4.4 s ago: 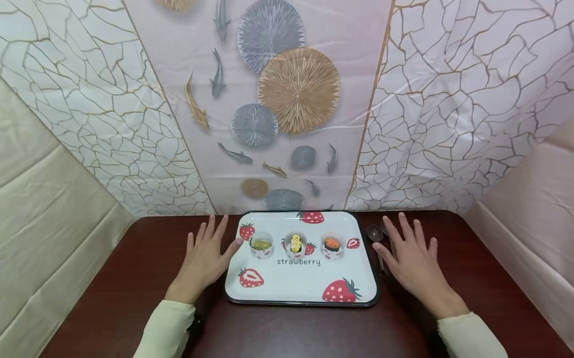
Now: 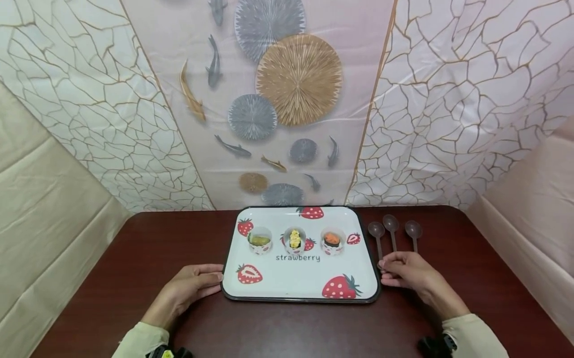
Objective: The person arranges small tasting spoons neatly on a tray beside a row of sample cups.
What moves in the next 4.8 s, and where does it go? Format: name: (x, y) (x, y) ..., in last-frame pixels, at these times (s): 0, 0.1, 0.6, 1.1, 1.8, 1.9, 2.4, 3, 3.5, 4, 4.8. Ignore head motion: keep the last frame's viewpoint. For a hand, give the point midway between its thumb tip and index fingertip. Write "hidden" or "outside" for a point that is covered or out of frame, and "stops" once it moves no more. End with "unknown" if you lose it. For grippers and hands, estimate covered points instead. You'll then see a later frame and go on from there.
brown plastic spoon: (378, 243) (377, 243) (376, 240) (376, 233) (375, 230) (371, 229) (356, 226) (333, 222) (318, 221) (307, 217) (289, 223)
right hand: (385, 261) (385, 260) (384, 255) (384, 252) (376, 251) (374, 250) (360, 246) (340, 244) (324, 243) (312, 243) (292, 252)

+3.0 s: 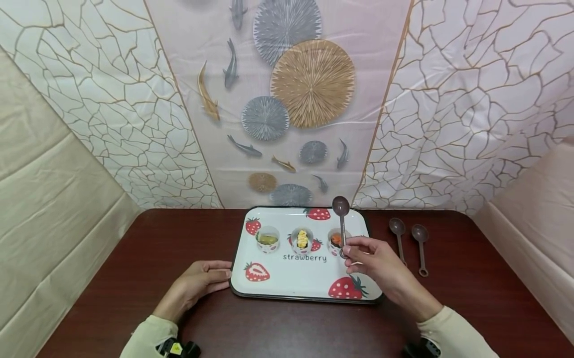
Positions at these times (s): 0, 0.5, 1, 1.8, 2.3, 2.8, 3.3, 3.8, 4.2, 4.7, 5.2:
brown plastic spoon: (342, 223) (327, 221) (316, 217) (298, 223) (289, 228) (287, 230) (285, 230) (285, 237) stops
right hand: (348, 245) (332, 243) (321, 243) (301, 251) (297, 253) (293, 254) (291, 255) (291, 260) stops

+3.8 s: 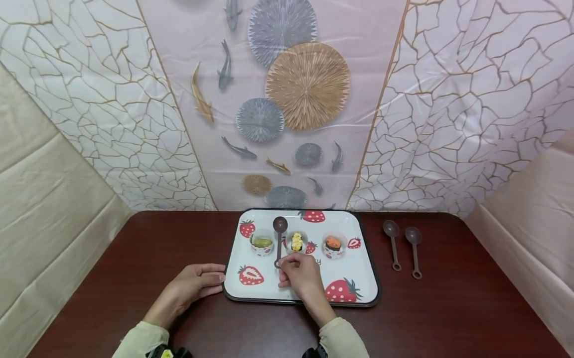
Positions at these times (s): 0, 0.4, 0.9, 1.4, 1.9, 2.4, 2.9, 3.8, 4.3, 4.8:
right hand: (286, 262) (286, 262) (285, 263) (285, 265) (286, 267) (286, 267) (289, 264) (333, 250) (369, 240) (391, 243)

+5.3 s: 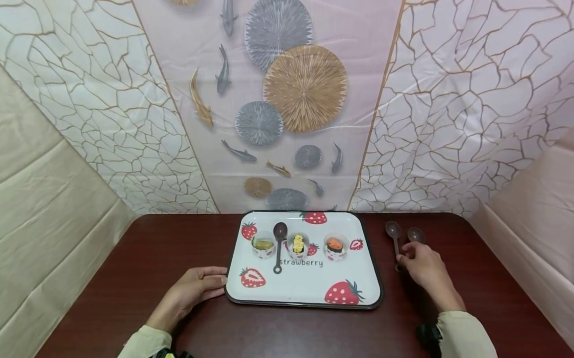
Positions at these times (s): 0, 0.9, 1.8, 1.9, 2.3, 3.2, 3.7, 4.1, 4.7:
brown plastic spoon: (396, 244) (390, 241) (392, 245) (392, 245) (391, 246) (378, 244) (365, 239) (355, 235) (337, 232)
right hand: (406, 251) (398, 263) (396, 263) (394, 264) (393, 263) (383, 262) (372, 258) (363, 256) (348, 255)

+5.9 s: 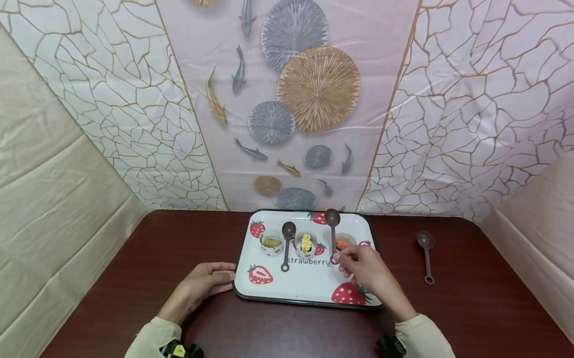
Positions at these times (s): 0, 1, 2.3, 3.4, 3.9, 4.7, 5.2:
brown plastic spoon: (333, 234) (327, 239) (324, 244) stops
right hand: (340, 257) (335, 259) (335, 266) (333, 268) (334, 268) (335, 269) (339, 269)

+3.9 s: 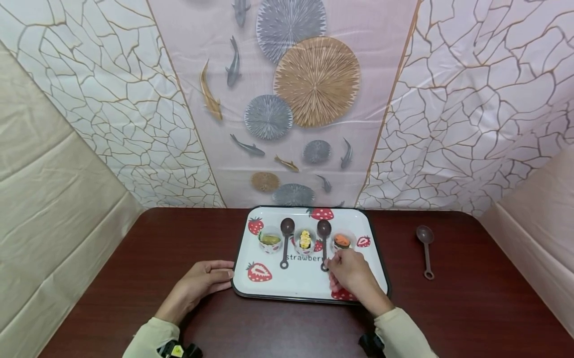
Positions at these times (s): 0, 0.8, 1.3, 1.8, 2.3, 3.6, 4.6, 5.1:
right hand: (333, 265) (334, 266) (338, 266) (364, 268) (418, 263) (433, 268) stops

